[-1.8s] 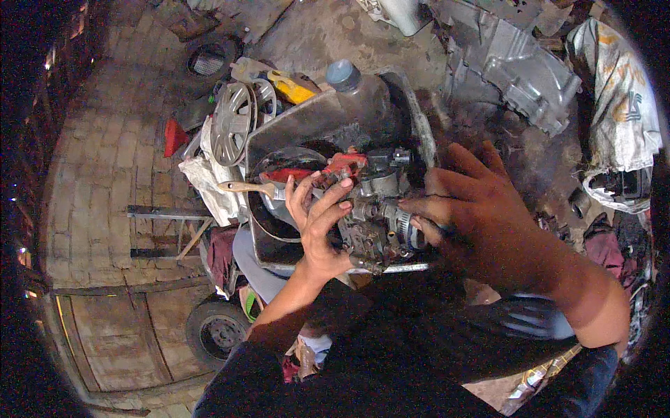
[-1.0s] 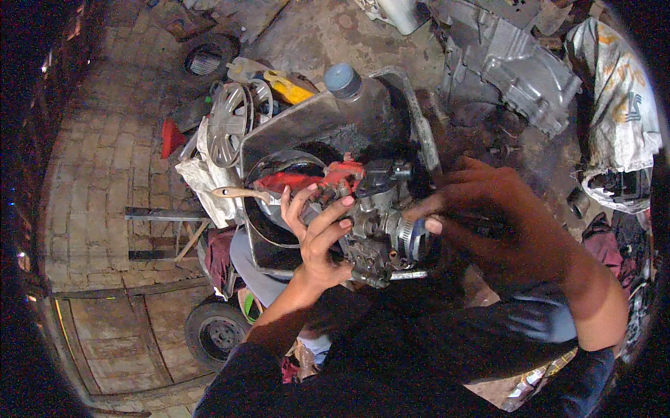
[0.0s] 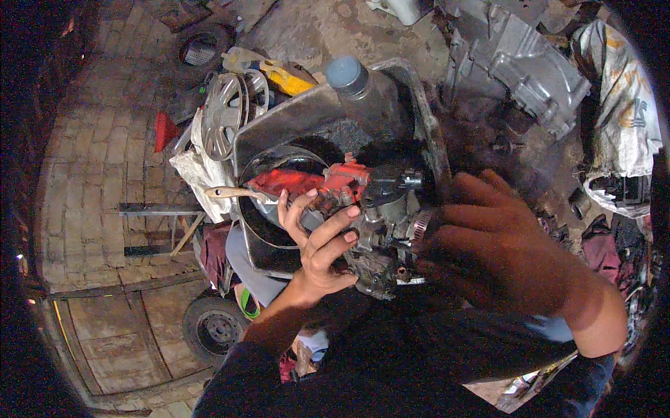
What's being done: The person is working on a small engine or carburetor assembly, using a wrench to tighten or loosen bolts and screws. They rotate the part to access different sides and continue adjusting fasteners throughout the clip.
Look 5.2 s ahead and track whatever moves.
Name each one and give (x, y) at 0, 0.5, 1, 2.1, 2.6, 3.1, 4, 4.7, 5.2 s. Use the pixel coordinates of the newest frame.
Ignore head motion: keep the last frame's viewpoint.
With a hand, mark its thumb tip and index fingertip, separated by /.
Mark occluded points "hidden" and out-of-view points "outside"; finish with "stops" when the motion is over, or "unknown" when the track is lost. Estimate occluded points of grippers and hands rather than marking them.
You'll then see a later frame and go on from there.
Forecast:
metal engine intake and throttle body assembly with red part: (368, 225) (371, 224) (371, 223) (369, 222) (372, 224) (367, 219) (365, 215) stops
thin metal wrench-like hand tool: hidden hidden (408, 243) (401, 236) (401, 255) (398, 243) (398, 232) hidden hidden
left hand: (369, 265)/(349, 238) (373, 266)/(353, 239) (372, 266)/(351, 237) (374, 270)/(349, 239) (379, 268)/(355, 240) (369, 258)/(347, 234) (369, 251)/(347, 228) (372, 243)/(350, 223) (379, 243)/(351, 216)
right hand: (444, 266)/(438, 246) (448, 271)/(438, 253) (439, 267)/(433, 249) (431, 268)/(425, 252) (427, 269)/(429, 254) (422, 272)/(417, 254) (435, 266)/(415, 234) (439, 255)/(411, 222) (440, 242)/(411, 212)

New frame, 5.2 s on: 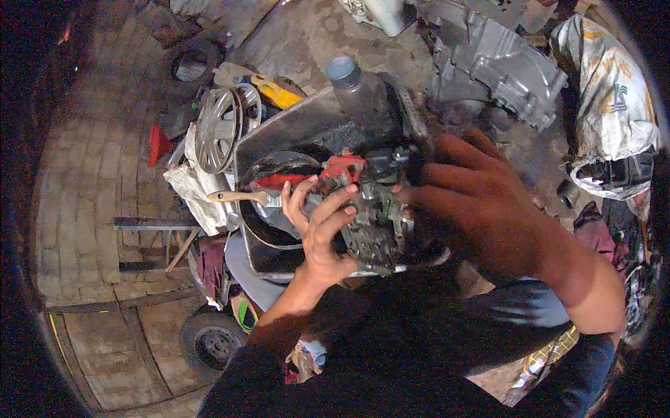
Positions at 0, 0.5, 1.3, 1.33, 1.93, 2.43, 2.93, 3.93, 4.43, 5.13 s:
metal engine intake and throttle body assembly with red part: (364, 207) (355, 209) (339, 214) (340, 215) (339, 197) (308, 206) (291, 212) (282, 223) (294, 220) (309, 218)
thin metal wrench-like hand tool: hidden (423, 125) (349, 159) (333, 163) (305, 157) (312, 276) hidden hidden hidden (332, 250)
left hand: (377, 238)/(350, 210) (377, 241)/(362, 196) (304, 209)/(284, 172) (300, 206)/(281, 171) (302, 196)/(290, 163) (274, 206)/(270, 187) (278, 245)/(276, 222) (252, 238)/(268, 213) (265, 235)/(272, 210) (278, 235)/(279, 214)
right hand: (435, 226)/(406, 199) (455, 145)/(449, 130) (362, 173)/(360, 158) (354, 180)/(351, 165) (329, 173)/(317, 159) (312, 292)/(313, 276) (314, 296)/(332, 257) (311, 288)/(370, 274) (322, 286)/(370, 273) (341, 280)/(328, 267)

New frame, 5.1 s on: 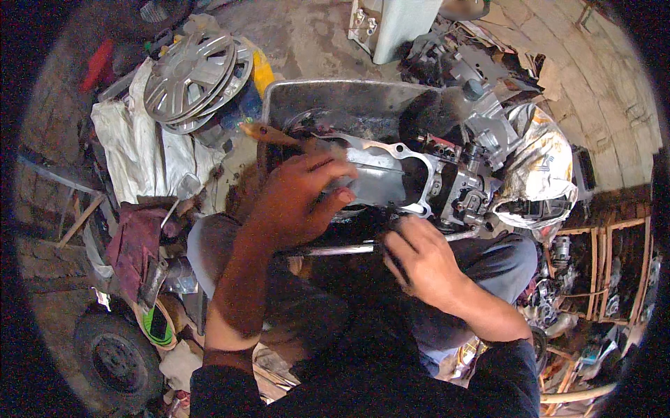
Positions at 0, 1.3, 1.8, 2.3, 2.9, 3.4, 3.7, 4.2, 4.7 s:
metal engine intake and throttle body assembly with red part: (406, 182) (417, 185) (439, 181) (443, 183) (445, 187) (445, 188) (446, 188) (447, 187) (440, 180)
thin metal wrench-like hand tool: (389, 224) (491, 222) (489, 165) (484, 185) (483, 187) (493, 200) (488, 187) (481, 176) (483, 164)
left hand: (351, 196)/(351, 173) (396, 240)/(399, 215) (433, 226)/(450, 146) (429, 228)/(455, 157) (426, 232)/(453, 163) (425, 233)/(454, 164) (427, 235)/(454, 166) (427, 234)/(452, 164) (423, 225)/(453, 154)
right hand: (394, 256)/(384, 241) (492, 222)/(496, 217) (493, 171)/(494, 159) (484, 195)/(491, 189) (491, 188)/(494, 184) (493, 202)/(486, 183) (497, 201)/(492, 185) (485, 186)/(485, 173) (483, 173)/(484, 167)

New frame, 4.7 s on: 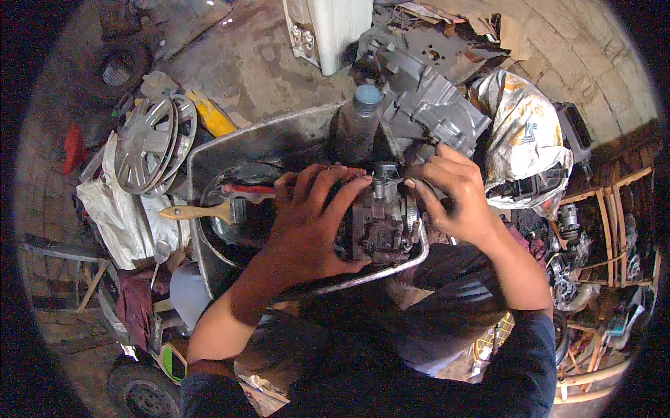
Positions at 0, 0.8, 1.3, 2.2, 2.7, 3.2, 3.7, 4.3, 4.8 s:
metal engine intake and throttle body assembly with red part: (364, 211) (370, 217) (372, 222) (359, 220) (354, 226) (356, 225) (362, 220) (367, 220) (356, 228)
thin metal wrench-like hand tool: (412, 180) (397, 201) (393, 203) (385, 184) (381, 196) (379, 196) (402, 177) (421, 216) (413, 212)
left hand: (357, 262)/(367, 181) (372, 266)/(366, 188) (375, 271)/(370, 197) (362, 266)/(351, 164) (362, 264)/(346, 158) (362, 265)/(347, 160) (363, 268)/(352, 165) (363, 280)/(366, 188) (365, 274)/(362, 185)
right hand: (415, 190)/(415, 183) (411, 215)/(403, 202) (413, 216)/(398, 199) (401, 199)/(394, 187) (399, 217)/(390, 197) (400, 214)/(393, 197) (429, 180)/(423, 170) (428, 227)/(424, 206) (410, 239)/(400, 218)

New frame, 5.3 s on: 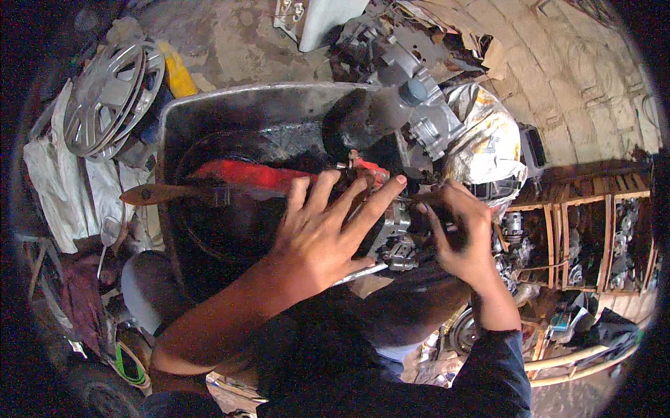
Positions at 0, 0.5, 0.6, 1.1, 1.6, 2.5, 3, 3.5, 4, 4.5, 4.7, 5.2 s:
metal engine intake and throttle body assembly with red part: (385, 217) (381, 216) (383, 216) (379, 217) (374, 215) (377, 211) (377, 213) (375, 213) (369, 207) (343, 200) (338, 201) (335, 203)
thin metal wrench-like hand tool: (417, 200) (415, 224) (416, 217) (411, 225) (410, 218) (422, 209) (415, 225) (413, 230) (421, 191) (405, 172) (399, 171) (398, 179)
left hand: (365, 264)/(392, 179) (368, 260)/(390, 177) (368, 261)/(391, 176) (360, 261)/(386, 175) (355, 259)/(380, 172) (354, 264)/(383, 195) (355, 265)/(384, 197) (354, 264)/(382, 196) (346, 247)/(381, 182) (322, 252)/(360, 167) (317, 254)/(350, 162) (328, 246)/(352, 161)
right hand: (428, 208)/(433, 208) (421, 231)/(427, 226) (424, 221)/(429, 216) (421, 227)/(428, 222) (423, 223)/(420, 216) (432, 218)/(433, 209) (425, 230)/(427, 221) (424, 231)/(426, 223) (433, 199)/(431, 188) (415, 186)/(414, 172) (410, 184)/(408, 174) (406, 198)/(412, 187)

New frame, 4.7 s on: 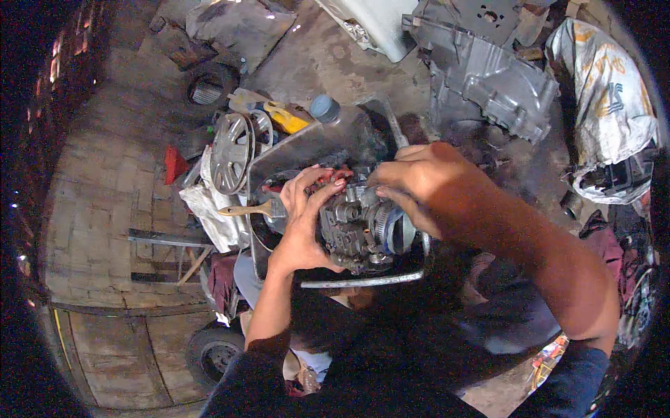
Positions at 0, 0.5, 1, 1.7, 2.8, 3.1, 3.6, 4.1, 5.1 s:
metal engine intake and throttle body assembly with red part: (352, 217) (344, 220) (345, 223) (349, 227) (351, 231) (350, 228) (350, 224) stops
thin metal wrench-like hand tool: (368, 186) (355, 196) (366, 213) hidden hidden hidden hidden hidden hidden
left hand: (345, 263)/(342, 184) (355, 257)/(343, 183) (361, 261)/(341, 197) (362, 253)/(342, 217) (369, 260)/(343, 216) (368, 262)/(342, 213) (365, 263)/(342, 205) stops
right hand: (393, 196)/(388, 186) (385, 214)/(378, 202) (390, 227)/(385, 216) (391, 259)/(385, 248) (390, 248)/(389, 238) (400, 229)/(383, 206) (402, 243)/(390, 225) (408, 244)/(394, 224) (406, 261)/(385, 233)

